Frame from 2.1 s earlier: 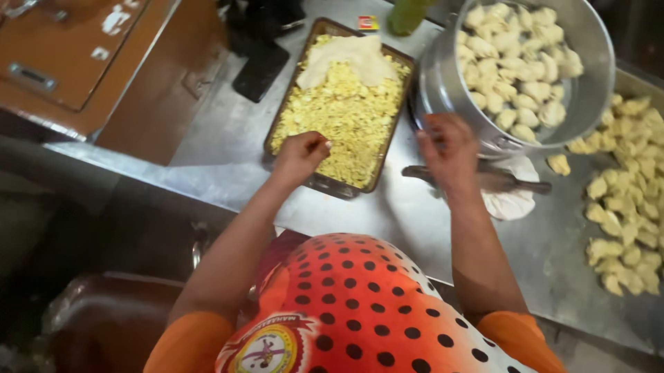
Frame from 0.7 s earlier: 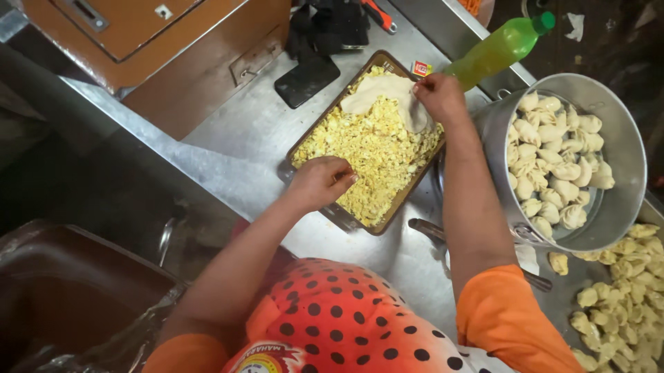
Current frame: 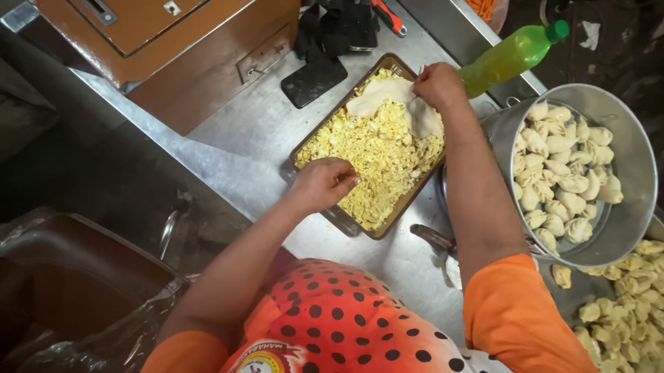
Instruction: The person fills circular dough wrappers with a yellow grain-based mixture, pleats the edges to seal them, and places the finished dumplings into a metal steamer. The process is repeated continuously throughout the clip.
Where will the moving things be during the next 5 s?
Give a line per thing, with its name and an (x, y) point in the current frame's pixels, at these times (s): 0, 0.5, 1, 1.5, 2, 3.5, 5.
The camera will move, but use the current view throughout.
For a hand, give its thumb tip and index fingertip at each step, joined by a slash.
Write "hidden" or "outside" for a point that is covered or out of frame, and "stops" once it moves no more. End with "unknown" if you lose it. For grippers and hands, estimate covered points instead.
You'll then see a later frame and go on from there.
round dough wrapper for a dumpling: (407, 93) (397, 79) (404, 80) (346, 153) (334, 148) (364, 131) (364, 177)
left hand: (356, 181)/(350, 178) (357, 180)/(350, 177) (359, 171)/(356, 171) (340, 150)/(348, 141) (331, 148)/(335, 134) (360, 147)/(365, 126) (352, 153)/(372, 159)
right hand: (415, 90)/(419, 85) (403, 60)/(406, 64) (412, 74)/(409, 65) (392, 193)/(394, 182) (367, 194)/(367, 191) (390, 186)/(393, 183) (380, 180)/(379, 173)

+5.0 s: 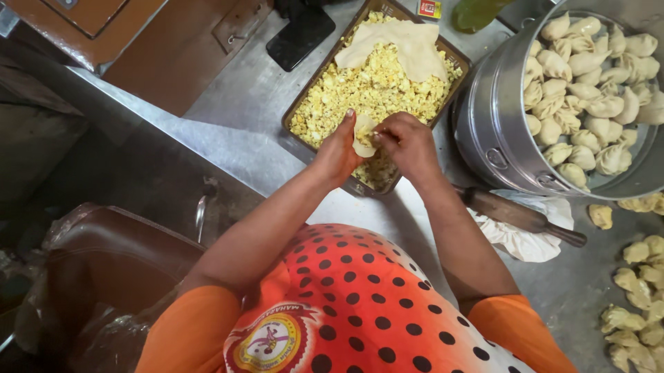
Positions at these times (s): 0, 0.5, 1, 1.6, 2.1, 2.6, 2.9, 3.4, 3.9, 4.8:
round dough wrapper for a dumpling: (364, 136) (373, 135) (382, 133) (380, 140) (381, 141) (376, 141) (377, 142) (380, 145) stops
left hand: (348, 112)/(372, 116) (368, 124)/(377, 121) (386, 126)/(385, 118) (386, 136)/(386, 132) (387, 139)/(391, 136) (381, 137)/(387, 131) (380, 141)/(389, 135) (376, 145)/(387, 130) (380, 145)/(391, 135) (378, 146)/(389, 136)
right hand: (380, 137)/(379, 129) (403, 136)/(399, 124) (394, 151)/(400, 136) (397, 152)/(399, 145) (397, 144)/(399, 140) (391, 155)/(396, 143) (392, 148)/(396, 144) (392, 145)/(396, 143) (392, 155)/(394, 149) (392, 149)/(396, 145)

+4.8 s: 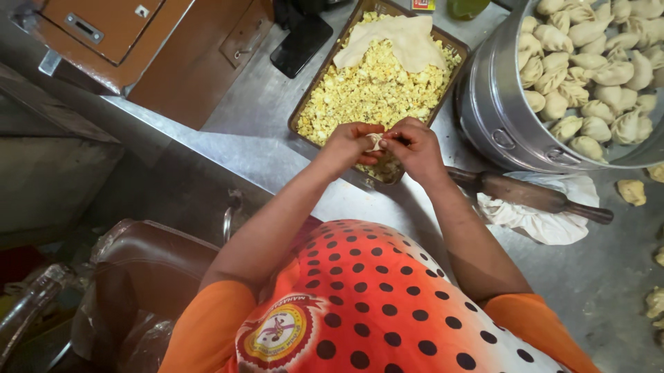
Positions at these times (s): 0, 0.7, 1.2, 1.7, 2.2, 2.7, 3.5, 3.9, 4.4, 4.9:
round dough wrapper for a dumpling: (375, 143) (377, 131) (380, 137) (378, 128) (382, 135) (377, 129) (399, 140) (403, 137) (401, 131) (394, 158)
left hand: (371, 141)/(382, 130) (372, 130)/(380, 115) (373, 138)/(386, 125) (370, 129)/(381, 116) (370, 139)/(384, 124) (376, 133)/(382, 124) (392, 141)/(396, 134) (394, 137)/(397, 133) (389, 134)/(392, 127) (384, 154)/(393, 146)
right hand: (383, 142)/(387, 138) (387, 138)/(389, 135) (388, 137)/(392, 132) (385, 139)/(381, 133) (387, 135)/(392, 130) (387, 136)/(389, 132) (405, 133)/(405, 129) (404, 139)/(407, 120) (394, 141)/(395, 121) (391, 167)/(402, 149)

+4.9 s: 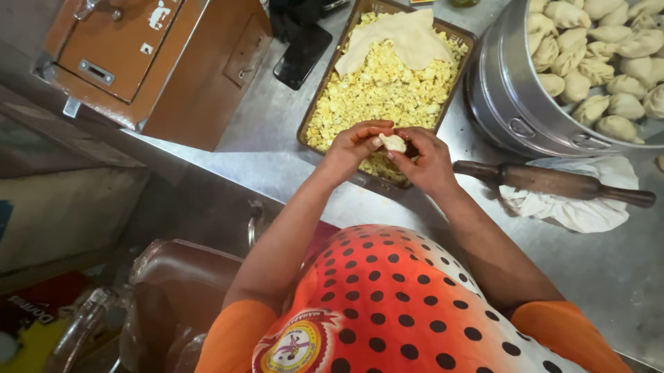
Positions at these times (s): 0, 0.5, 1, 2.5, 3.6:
round dough wrapper for a dumpling: (392, 143) (392, 141) (600, 13) hidden hidden
left hand: (381, 140)/(390, 130) (377, 136)/(383, 122) (401, 137)/(404, 129) (409, 147)/(413, 139) (411, 148)/(414, 139)
right hand: (390, 152)/(398, 132) (393, 153)/(399, 130) (579, 31)/outside (447, 4)/outside (424, 16)/(418, 10)

